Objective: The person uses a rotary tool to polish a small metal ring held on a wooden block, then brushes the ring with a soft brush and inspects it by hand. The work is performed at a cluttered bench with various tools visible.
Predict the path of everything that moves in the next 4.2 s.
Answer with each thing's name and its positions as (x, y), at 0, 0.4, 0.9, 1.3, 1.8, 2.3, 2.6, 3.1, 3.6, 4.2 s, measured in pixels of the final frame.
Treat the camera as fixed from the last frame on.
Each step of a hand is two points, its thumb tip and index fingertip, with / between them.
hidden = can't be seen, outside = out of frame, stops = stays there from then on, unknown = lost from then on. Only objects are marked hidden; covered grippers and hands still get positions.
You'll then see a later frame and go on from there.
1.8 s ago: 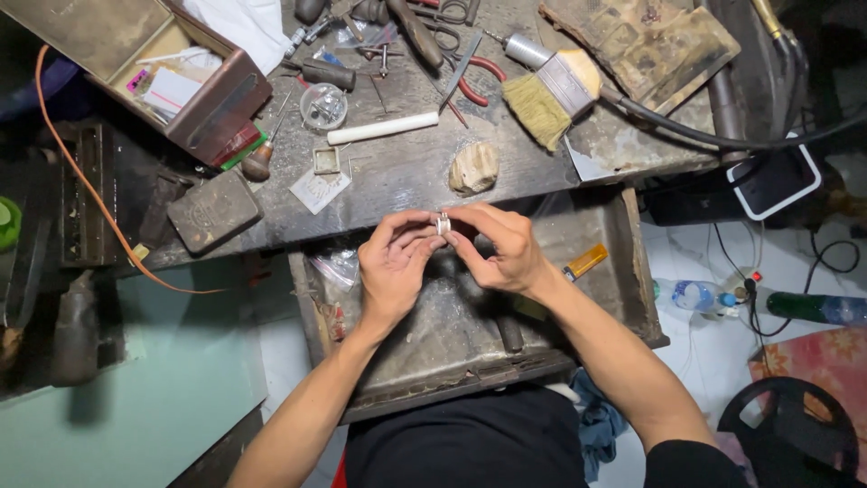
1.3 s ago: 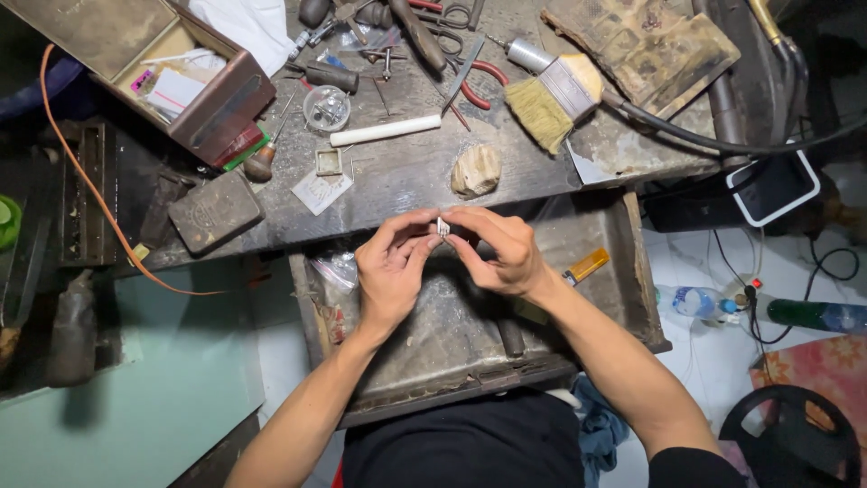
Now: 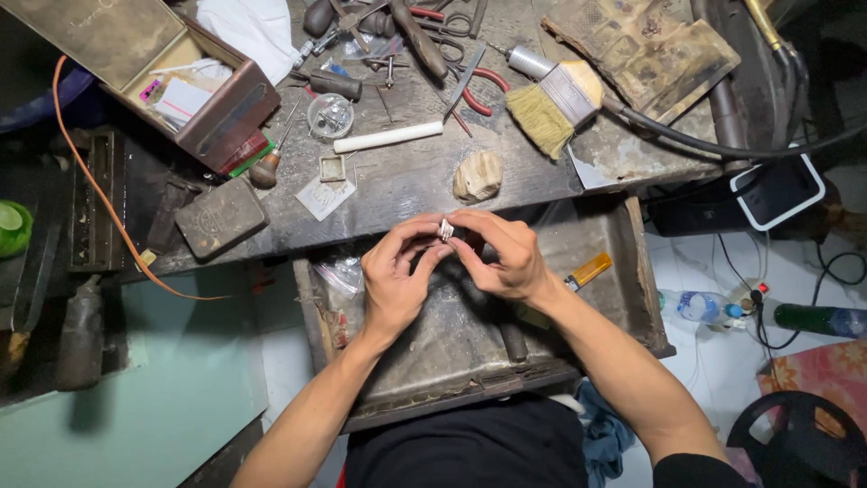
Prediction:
left hand: (447, 243)/(437, 227) (447, 244)/(437, 228) (448, 245)/(439, 228) (449, 243)/(443, 229) (449, 244)/(447, 231) (445, 241)/(446, 233) (445, 241)/(444, 236) (443, 242)/(441, 237) (444, 242)/(434, 243) (453, 256)/(435, 271)

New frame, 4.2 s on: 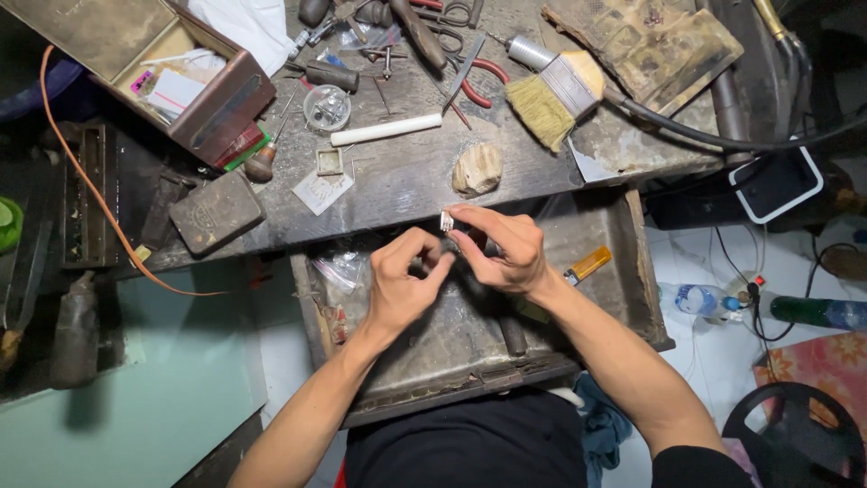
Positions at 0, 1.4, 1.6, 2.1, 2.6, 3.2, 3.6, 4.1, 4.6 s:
left hand: (453, 251)/(435, 265) (438, 234)/(439, 216) (438, 234)/(437, 216) (437, 234)/(437, 218) (431, 235)/(415, 204) (434, 236)/(414, 204) (433, 236)/(415, 204) (429, 234)/(421, 207) (439, 237)/(439, 221)

